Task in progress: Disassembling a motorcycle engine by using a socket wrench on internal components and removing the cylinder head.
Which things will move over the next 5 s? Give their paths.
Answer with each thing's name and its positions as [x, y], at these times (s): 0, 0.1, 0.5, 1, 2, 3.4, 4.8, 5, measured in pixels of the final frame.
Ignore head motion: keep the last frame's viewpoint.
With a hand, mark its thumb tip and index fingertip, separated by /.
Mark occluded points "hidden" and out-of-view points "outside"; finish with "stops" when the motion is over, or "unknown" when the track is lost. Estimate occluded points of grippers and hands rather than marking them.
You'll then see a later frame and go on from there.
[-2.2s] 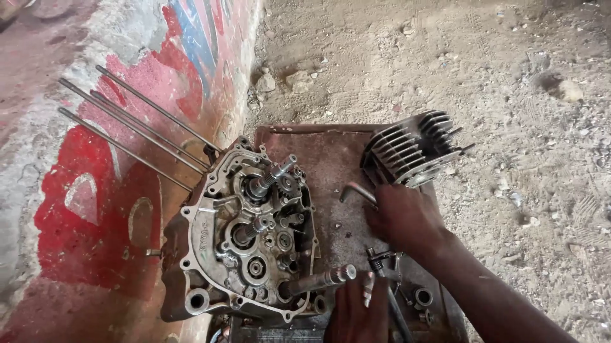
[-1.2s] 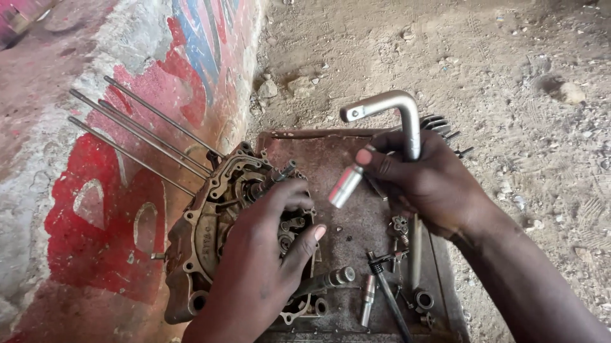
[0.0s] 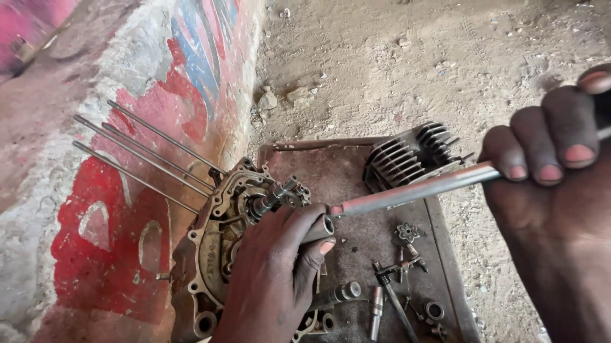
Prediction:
L-shaped steel socket wrench handle: [468, 177] [474, 176] [466, 175] [459, 182] [435, 131] [417, 139] [416, 141] [413, 133]
deep steel socket: [318, 229] [318, 224] [322, 235] [313, 236] [308, 201] [305, 202] [306, 206] [303, 202]
left hand: [326, 241]/[327, 210] [326, 237]/[329, 210] [329, 249]/[334, 216] [330, 245]/[333, 213] [246, 222]/[230, 173] [245, 220]/[233, 184] stops
right hand: [603, 91]/[596, 93] outside/[602, 90] [567, 79]/[538, 102] [561, 84]/[528, 110] [485, 40]/[476, 52] [520, 14]/[482, 45] [487, 32]/[477, 54] [490, 13]/[468, 32]

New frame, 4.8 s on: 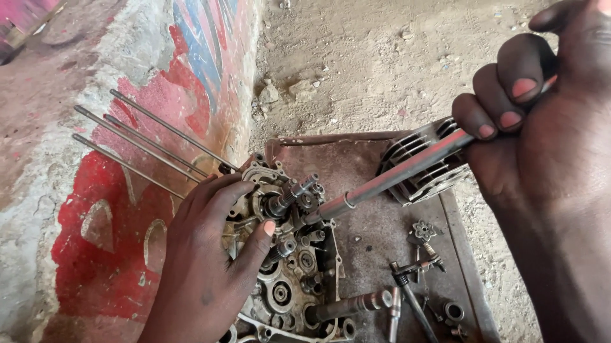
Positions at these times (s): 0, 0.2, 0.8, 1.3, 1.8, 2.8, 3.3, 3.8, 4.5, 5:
L-shaped steel socket wrench handle: [463, 137] [461, 128] [475, 117] [474, 122] [463, 123] [454, 111] hidden hidden [529, 93] [530, 71]
deep steel socket: [335, 207] [333, 203] [334, 201] [333, 199] [332, 201] [327, 200] hidden hidden [349, 199] [396, 195]
right hand: [562, 12]/[545, 38] outside/[535, 13] outside/[550, 8] outside/[555, 23] outside/[536, 24] [559, 31]/[529, 38] unknown

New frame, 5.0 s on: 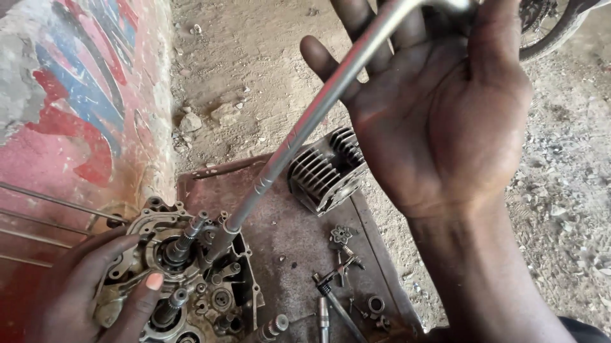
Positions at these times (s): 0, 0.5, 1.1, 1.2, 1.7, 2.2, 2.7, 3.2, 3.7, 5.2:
L-shaped steel socket wrench handle: [315, 112] [361, 147] [301, 119] [302, 118] [364, 152] [337, 121] [369, 141] [372, 133] [365, 133] [359, 142]
deep steel socket: [221, 243] [225, 248] [214, 246] [215, 246] [231, 244] [216, 246] [235, 228] [249, 216] [241, 220] [245, 216]
right hand: outside outside/[430, 26] [496, 6]/outside outside/[414, 4] [432, 17]/[420, 79] [466, 8]/[439, 29] [484, 46]/[496, 79] [457, 51]/[474, 78] [456, 27]/[459, 69] outside/[385, 23]

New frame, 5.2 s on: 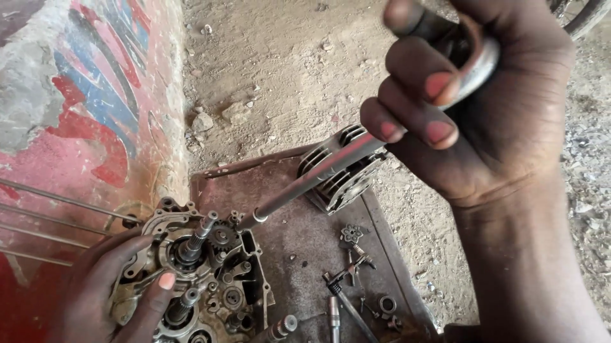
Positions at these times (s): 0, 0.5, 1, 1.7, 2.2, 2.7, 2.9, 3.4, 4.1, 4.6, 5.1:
L-shaped steel socket wrench handle: [363, 146] [379, 141] [356, 118] [363, 129] [374, 145] [385, 138] [356, 116] [390, 163] [389, 147] [346, 118] [371, 132]
deep steel socket: [248, 222] [265, 219] [254, 220] [248, 230] [246, 229] [248, 227] [246, 221] [244, 229] [252, 222] stops
right hand: outside/[389, 23] [435, 13]/[442, 28] [470, 7]/[397, 36] [448, 29]/[475, 6] [484, 11]/[474, 77] [528, 45]/[472, 49] [522, 28]/[439, 22] [467, 42]/[433, 60] [498, 6]/[435, 51] [499, 9]/[438, 12] [414, 44]/[405, 55]

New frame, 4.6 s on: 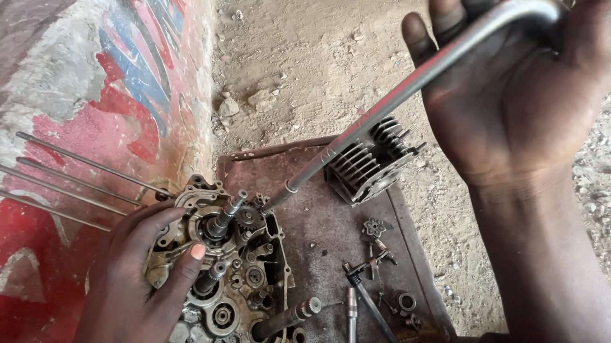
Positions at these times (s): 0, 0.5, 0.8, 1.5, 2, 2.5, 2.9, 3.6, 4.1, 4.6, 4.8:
L-shaped steel socket wrench handle: [393, 101] [415, 119] [427, 120] [407, 112] [430, 132] [411, 112] [389, 107] [333, 238] [314, 262] [306, 276] [306, 276]
right hand: outside [474, 25]/[461, 37] outside/[484, 37] outside/[505, 13] [501, 20]/[485, 38] [610, 21]/[567, 26] [498, 34]/[452, 35] [316, 155]/[301, 166] [295, 224]/[300, 224] [268, 209]/[277, 218] [271, 210]/[276, 220]

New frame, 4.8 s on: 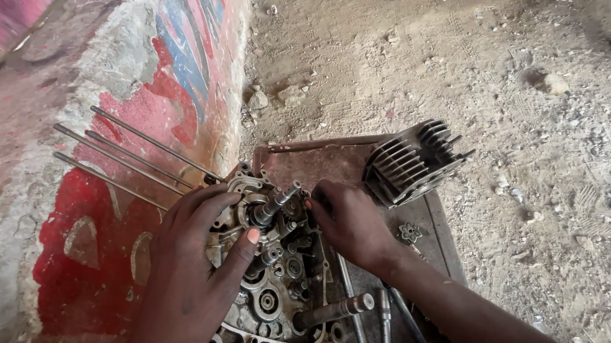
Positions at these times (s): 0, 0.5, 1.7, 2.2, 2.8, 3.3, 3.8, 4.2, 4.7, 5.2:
small metal bolt: [306, 198] [305, 198] [305, 198] [305, 198] [305, 197] [307, 198] [308, 197] [328, 197] hidden hidden
right hand: [312, 204]/[316, 214] [308, 203]/[313, 211] [313, 207]/[310, 206] [315, 207]/[308, 201] [308, 205]/[311, 205] [308, 208]/[310, 207] [314, 204]/[309, 200] [337, 190]/[326, 189] [287, 226]/[300, 233] [288, 228]/[301, 231]

